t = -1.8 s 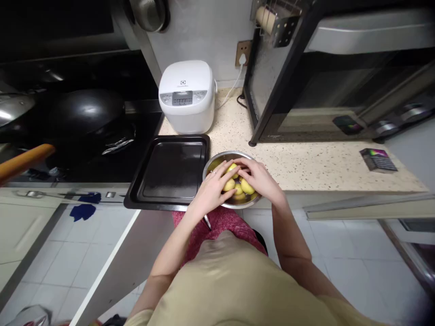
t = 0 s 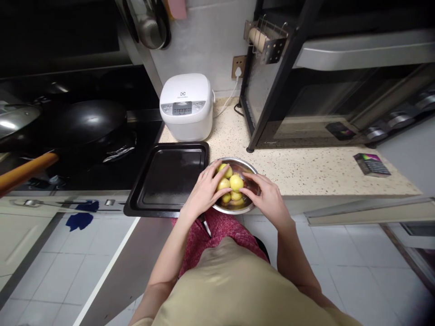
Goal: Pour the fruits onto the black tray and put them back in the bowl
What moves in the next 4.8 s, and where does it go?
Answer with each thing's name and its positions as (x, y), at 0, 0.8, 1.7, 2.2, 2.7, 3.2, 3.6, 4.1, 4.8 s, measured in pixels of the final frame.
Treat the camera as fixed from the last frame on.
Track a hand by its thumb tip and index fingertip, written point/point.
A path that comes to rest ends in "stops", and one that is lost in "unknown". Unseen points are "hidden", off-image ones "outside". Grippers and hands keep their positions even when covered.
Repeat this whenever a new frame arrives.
steel bowl: (232, 186) (232, 185) (233, 183) (203, 163) (180, 163) (179, 158) (185, 153) (198, 141) (236, 183)
large pale yellow fruit: (224, 186) (222, 184) (220, 182) (187, 168) (180, 178) (174, 187) (174, 188) (172, 189) (171, 190)
large yellow fruit: (236, 183) (237, 183) (236, 181) (203, 164) (175, 172) (173, 170) (172, 175) (172, 174) (170, 178)
large yellow-green fruit: (225, 170) (223, 171) (222, 169) (187, 154) (156, 168) (157, 179) (157, 179) (157, 179) (159, 172)
left hand: (232, 189)/(231, 166) (170, 186)/(176, 181) (201, 199)/(201, 177) (204, 185)/(184, 158) (190, 180)/(161, 161) (189, 180)/(161, 164) (189, 180)/(163, 165) (186, 181)/(165, 167) (189, 183)/(187, 172)
right hand: (240, 186)/(239, 176) (258, 183)/(258, 179) (253, 184)/(255, 190) (223, 157)/(220, 161) (193, 153)/(193, 153) (185, 144)/(188, 144) (189, 138)/(193, 140) (214, 131)/(215, 129) (254, 178)/(255, 182)

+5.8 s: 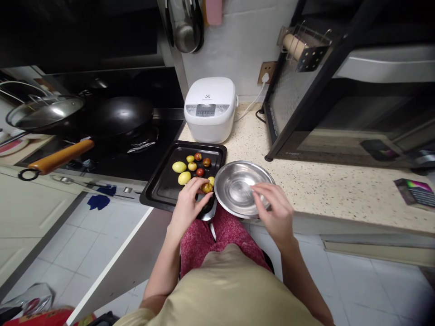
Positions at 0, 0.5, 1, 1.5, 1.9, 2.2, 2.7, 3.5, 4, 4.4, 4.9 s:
small yellow-brown jujube: (207, 187) (228, 195) (249, 186) stops
small yellow jujube: (211, 180) (211, 180) (211, 180) (212, 181) (212, 183) (207, 179) (237, 195) (250, 194) (250, 194) (249, 194) hidden
small dark red jujube: (196, 182) (196, 182) hidden hidden hidden hidden hidden (199, 181) (200, 182) (206, 182) (229, 196)
left hand: (212, 193)/(212, 185) (233, 201)/(228, 192) (209, 185)/(212, 179) (212, 189)/(215, 175) (211, 187)/(216, 181) (208, 184)/(210, 175) (233, 204)/(242, 192) (203, 185)/(203, 175) (199, 186)/(203, 177) (207, 186)/(208, 176) (235, 203)/(232, 189)
right hand: (256, 195)/(248, 188) (233, 204)/(227, 191) (252, 187)/(246, 187) (249, 186)/(245, 179) (248, 190)/(241, 185) (245, 193)/(238, 189) (234, 200)/(233, 186) (252, 196)/(249, 192) (251, 196)/(249, 192) (250, 189)/(247, 187) (235, 202)/(225, 189)

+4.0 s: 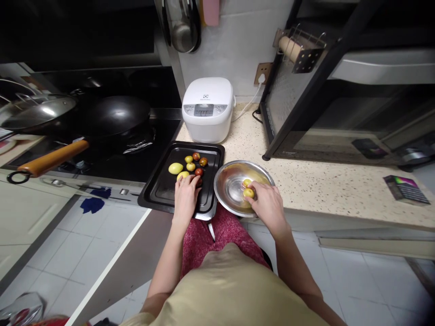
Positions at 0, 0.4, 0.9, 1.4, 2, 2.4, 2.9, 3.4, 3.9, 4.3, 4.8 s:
small dark red jujube: (199, 182) (206, 182) (229, 195) (240, 191) (241, 195) (244, 198) stops
small red jujube: (198, 171) (198, 171) (198, 171) (198, 171) (198, 171) (200, 172) (203, 171) (208, 169) (217, 177) (225, 184) (235, 192)
left hand: (198, 186)/(202, 177) (206, 186)/(207, 176) (235, 203)/(232, 188) (223, 195)/(224, 185) (204, 185)/(204, 176) (203, 178)/(202, 168) (200, 177)/(202, 173) (208, 174)/(208, 166) (230, 192)/(232, 189) (233, 194)/(234, 190) (195, 170)/(195, 164)
right hand: (250, 195)/(248, 191) (250, 188)/(246, 187) (235, 201)/(225, 189) (243, 195)/(237, 191) (246, 198)/(238, 194) (247, 194)/(238, 190) (251, 193)/(244, 190) (256, 192)/(249, 191) (260, 193)/(254, 191) stops

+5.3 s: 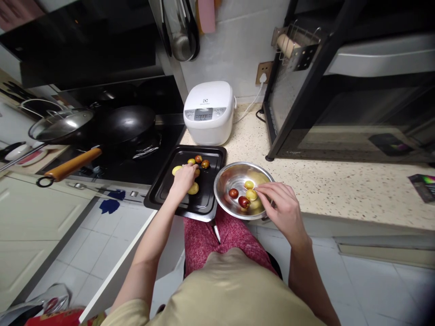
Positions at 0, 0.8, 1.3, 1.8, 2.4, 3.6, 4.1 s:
small yellow-green jujube: (196, 171) (234, 183) stops
small brown mottled jujube: (205, 164) (205, 164) (205, 164) (205, 163) (208, 167) (243, 181) (242, 180)
left hand: (196, 174)/(197, 170) (232, 184)/(238, 183) (229, 186)/(236, 184) (204, 170)/(210, 160) (209, 171)/(212, 166) (239, 177)/(246, 172) (192, 163)/(195, 159)
right hand: (260, 193)/(254, 192) (265, 196)/(258, 194) (262, 196)/(255, 193) (261, 196)/(255, 194) (260, 196)/(254, 194) (247, 197)/(243, 187) (253, 198)/(245, 190)

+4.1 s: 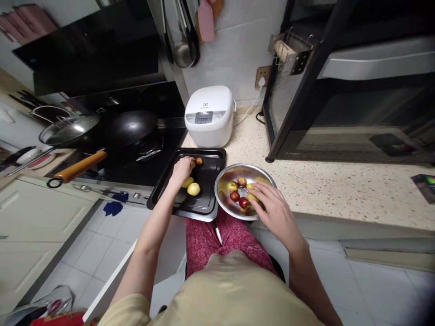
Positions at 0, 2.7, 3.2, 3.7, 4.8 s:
small green-yellow jujube: (191, 164) (242, 190) stops
right hand: (252, 198)/(245, 190) (245, 194)/(236, 185) (243, 194)/(236, 185) (245, 192)/(237, 189) (261, 191)/(255, 190)

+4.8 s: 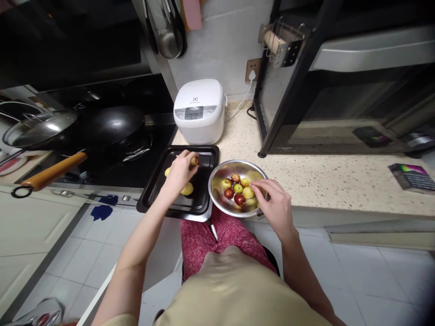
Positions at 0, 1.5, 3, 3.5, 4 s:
large pale yellow fruit: (187, 188) (187, 188) (227, 182) stops
small red-orange jujube: (194, 160) (231, 198) stops
left hand: (196, 166)/(199, 159) (221, 194)/(221, 187) (230, 188)/(233, 171) (233, 189)/(239, 177) (216, 186)/(216, 170)
right hand: (256, 187)/(249, 186) (243, 199)/(237, 199) (248, 198)/(240, 197) (249, 198)/(242, 198) (245, 198)/(238, 197)

